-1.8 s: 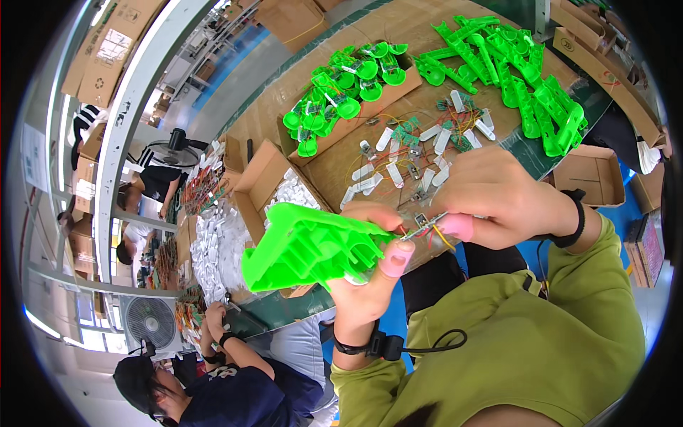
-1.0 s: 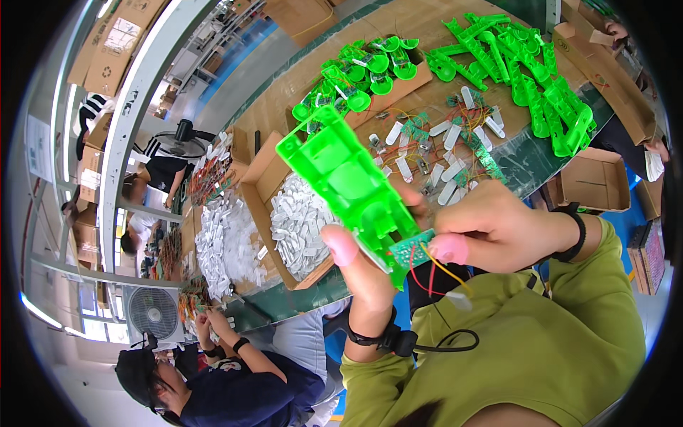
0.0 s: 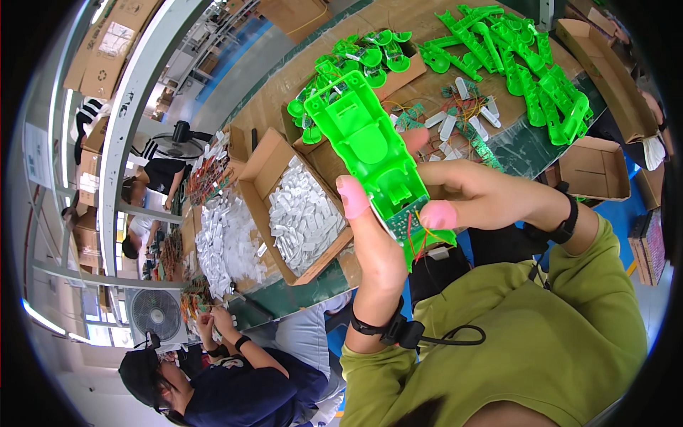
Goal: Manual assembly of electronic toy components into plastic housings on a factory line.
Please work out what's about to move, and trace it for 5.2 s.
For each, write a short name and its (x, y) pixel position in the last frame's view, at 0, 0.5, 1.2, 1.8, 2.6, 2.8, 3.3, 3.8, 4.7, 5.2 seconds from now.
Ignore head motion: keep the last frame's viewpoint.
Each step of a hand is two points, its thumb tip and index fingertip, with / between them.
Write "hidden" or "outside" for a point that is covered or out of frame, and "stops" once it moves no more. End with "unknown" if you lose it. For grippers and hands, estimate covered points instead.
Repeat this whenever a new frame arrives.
green plastic toy housing: (376, 160) (410, 132) (409, 140) (326, 191) (315, 219) (317, 219) (313, 210) (309, 212) (396, 194) (423, 176)
circuit board with wires and white light strip: (408, 221) (416, 184) (437, 209) (359, 227) (338, 244) (340, 244) (336, 236) (332, 243) (410, 239) (435, 223)
white oval plastic cover: hidden (391, 174) (401, 201) (325, 221) (312, 240) (314, 240) (310, 232) (305, 234) (382, 215) (410, 198)
cardboard tray filled with green housings: (357, 75) (357, 75) (357, 75) (357, 75) (316, 79) (320, 77) (323, 75) (315, 36) (567, 23) (587, 36)
pile of green plastic housings: (512, 62) (512, 62) (512, 62) (489, 45) (519, 68) stops
left hand: (332, 179)/(376, 124) (408, 209)/(396, 198) (434, 209)/(422, 185) (340, 215)/(345, 204) (319, 238)/(334, 232) (320, 238)/(336, 231) (318, 230)/(329, 223) (314, 234)/(323, 223) (397, 220)/(402, 205) (428, 202)/(425, 188)
right hand: (426, 222)/(393, 204) (433, 183)/(402, 167) (455, 210)/(424, 167) (431, 52)/(433, 55) (415, 58)/(416, 66) (413, 61)/(413, 66) (418, 60)/(421, 64) (444, 32)/(445, 38) (627, 85)/(620, 89) (628, 95)/(625, 98)

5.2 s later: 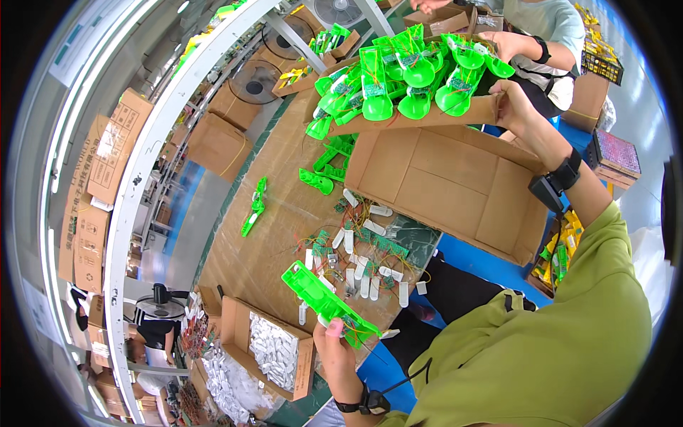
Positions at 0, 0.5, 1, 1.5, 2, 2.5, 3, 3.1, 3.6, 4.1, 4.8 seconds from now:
green plastic toy housing: (327, 302) (336, 287) (434, 180) (414, 220) (421, 250) (395, 288) (343, 338) (333, 349) (284, 347) (257, 344) (286, 351)
circuit board with wires and white light strip: (351, 330) (359, 315) (392, 285) (425, 252) (435, 277) (413, 309) (367, 356) (359, 369) (306, 358) (289, 360) (333, 378)
white oval plastic cover: (323, 321) (332, 307) (367, 273) (403, 235) (415, 266) (390, 307) (343, 355) (336, 368) (290, 362) (279, 369) (316, 390)
cardboard tray filled with green housings: (411, 85) (418, 64) (437, 67) (432, 103) stops
long shallow cardboard tray: (446, 187) (446, 187) (446, 187) (446, 187) (490, 253) (509, 255) (560, 225) (516, 213) (283, 231) (277, 242) (277, 242)
left hand: (334, 321)/(336, 307) (345, 307)/(348, 294) (437, 203)/(436, 200) (422, 233)/(424, 228) (432, 263)/(429, 263) (404, 303)/(402, 292) (353, 357)/(357, 342) (345, 363)/(352, 346) (292, 362)/(301, 348) (284, 366)/(281, 349) (332, 381)/(314, 352)
right hand: (490, 87)/(491, 92) (496, 74)/(495, 79) (502, 73)/(499, 82) (549, 158)/(534, 161) (492, 252)/(499, 244) (537, 247)/(534, 235) (554, 127)/(545, 110) (461, 98)/(443, 80) (221, 254)/(224, 246) (282, 353)/(277, 346) (347, 371)/(305, 360)

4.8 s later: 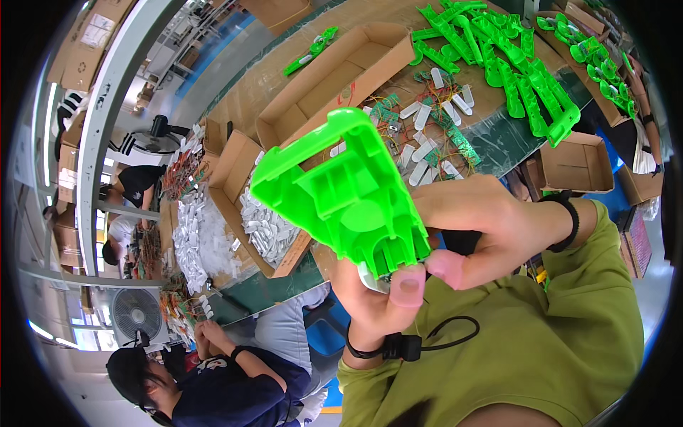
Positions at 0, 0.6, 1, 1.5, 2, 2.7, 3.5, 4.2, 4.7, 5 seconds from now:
green plastic toy housing: (352, 197) (350, 170) (326, 165) (305, 166) (317, 158) (394, 146) (411, 152) (492, 131) (517, 137) (501, 123)
circuit board with wires and white light strip: (414, 267) (422, 248) (412, 233) (367, 215) (366, 208) (407, 198) (412, 202) (438, 207) (463, 212) (481, 215)
white oval plastic cover: (371, 280) (378, 250) (367, 242) (326, 223) (328, 213) (385, 201) (393, 204) (467, 190) (503, 214) (469, 198)
left hand: (416, 273)/(385, 217) (398, 278)/(391, 195) (396, 274)/(376, 187) (348, 233)/(334, 180) (348, 204)/(351, 174) (403, 196)/(387, 174) (412, 201)/(401, 182) (466, 221)/(433, 176) (482, 252)/(477, 241) (458, 235)/(450, 224)
right hand: (437, 263)/(388, 222) (461, 240)/(405, 188) (466, 221)/(404, 158) (523, 282)/(486, 262) (526, 292)/(491, 291) (442, 95)/(441, 130) (431, 70)/(384, 124) (494, 186)/(454, 129) (529, 189)/(445, 139) (510, 211)/(451, 146)

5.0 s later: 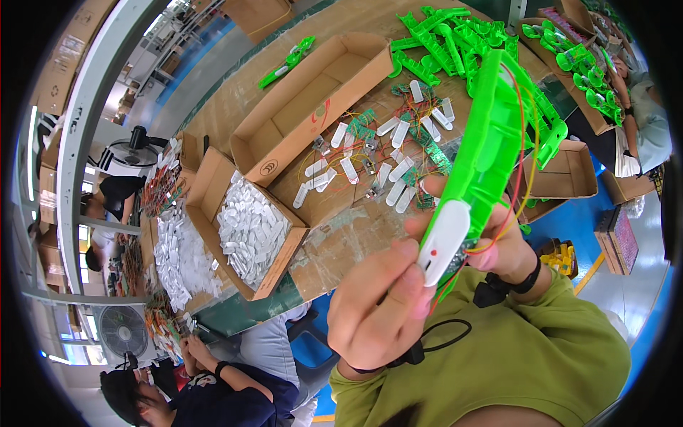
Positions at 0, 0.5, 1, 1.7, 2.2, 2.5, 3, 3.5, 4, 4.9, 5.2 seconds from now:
green plastic toy housing: (482, 160) (445, 162) (407, 173) (352, 222) (359, 229) (347, 233) (285, 157) (270, 146) stops
circuit board with wires and white light strip: (456, 259) (416, 251) (391, 259) (417, 256) (420, 256) (412, 261) (291, 178) (268, 149) stops
white oval plastic cover: (444, 241) (392, 233) (369, 250) hidden hidden hidden (279, 173) hidden hidden hidden hidden
long shallow cardboard tray: (312, 107) (312, 107) (312, 107) (312, 107) (312, 107) (312, 107) (312, 107) (323, 103) (290, 104) (313, 101) (313, 101)
green housing with white side cover: (277, 74) (277, 74) (277, 74) (277, 74) (277, 74) (277, 74) (277, 74) (277, 74) (277, 78) (299, 109) (299, 109)
green housing with fitted circuit board: (301, 50) (301, 50) (301, 50) (301, 50) (301, 50) (301, 50) (301, 50) (301, 50) (308, 48) (319, 82) (319, 82)
left hand: (432, 278)/(422, 274) (390, 263)/(371, 257) (384, 267)/(368, 261) (381, 265)/(365, 245) (382, 261)/(371, 246) (381, 268)/(372, 252) (284, 175)/(290, 173) (266, 137)/(257, 155) (311, 169)/(316, 143) (282, 155)/(282, 134) (446, 268)/(443, 236)
right hand: (486, 257)/(427, 180) (432, 267)/(413, 186) (409, 266)/(393, 195) (404, 268)/(385, 210) (400, 264)/(386, 224) (399, 265)/(383, 229) (391, 176)/(372, 141) (326, 61)/(329, 65) (298, 86)/(295, 75) (449, 32)/(434, 31) (580, 222)/(576, 216)

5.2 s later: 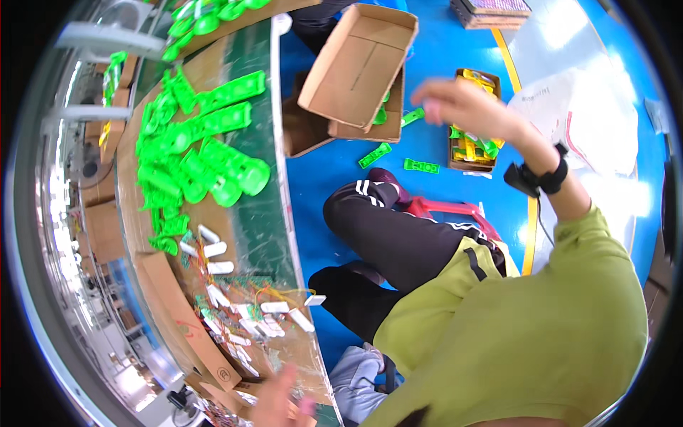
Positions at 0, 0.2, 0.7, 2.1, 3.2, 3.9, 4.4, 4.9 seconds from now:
green plastic housing shell: (422, 167) (422, 167) (423, 170) (445, 181) hidden hidden hidden hidden
green plastic housing shell: (375, 155) (375, 155) hidden (426, 162) hidden hidden hidden hidden
pile of green plastic housings: (187, 149) (187, 149) (187, 149) (187, 149) (187, 149) (208, 122) (187, 138) (198, 146)
left hand: (312, 399)/(294, 374) (410, 335)/(406, 313) (401, 241)/(414, 261) (409, 233)/(421, 253) (404, 259)/(407, 258) (387, 272)/(391, 268) (367, 296)/(369, 290) (344, 299)/(348, 291)
right hand: (428, 111)/(418, 108) (447, 174)/(447, 166) (424, 182)/(424, 164) (436, 187)/(441, 180) (198, 122)/(186, 109) (214, 81)/(222, 71) (182, 234)/(173, 237) (151, 213)/(159, 202)

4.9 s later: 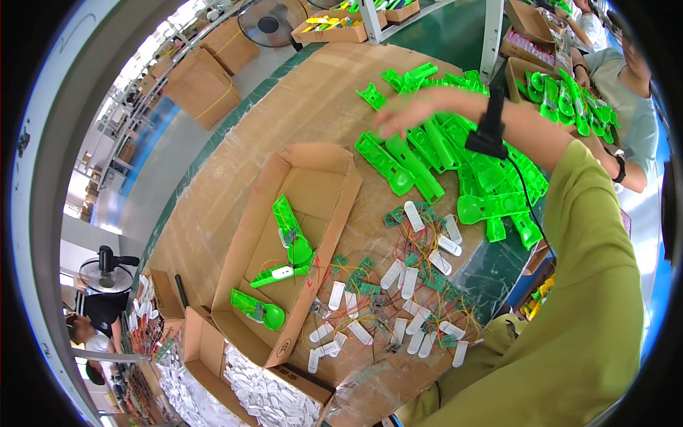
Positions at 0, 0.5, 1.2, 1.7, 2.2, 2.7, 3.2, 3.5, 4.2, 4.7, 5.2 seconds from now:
pile of green plastic housings: (459, 149) (448, 149) (446, 141) (484, 204) stops
green plastic toy housing: hidden hidden (448, 116) (433, 402) outside (408, 410) (411, 379) (407, 385) (379, 384) (372, 389) (375, 384)
white oval plastic cover: hidden hidden hidden hidden hidden hidden (378, 395) (406, 398) hidden hidden hidden
circuit board with wires and white light strip: hidden hidden hidden hidden hidden hidden (400, 353) (400, 353) (412, 303) (360, 247) (364, 243)
right hand: (384, 138)/(379, 136) (407, 93)/(404, 84) (475, 143)/(475, 138) (491, 369)/(455, 377) (427, 423)/(404, 415) (421, 406)/(404, 410) (431, 387)/(407, 373) (430, 398)/(413, 377) (426, 294)/(416, 281) (366, 241)/(365, 235) (369, 236)/(368, 229)

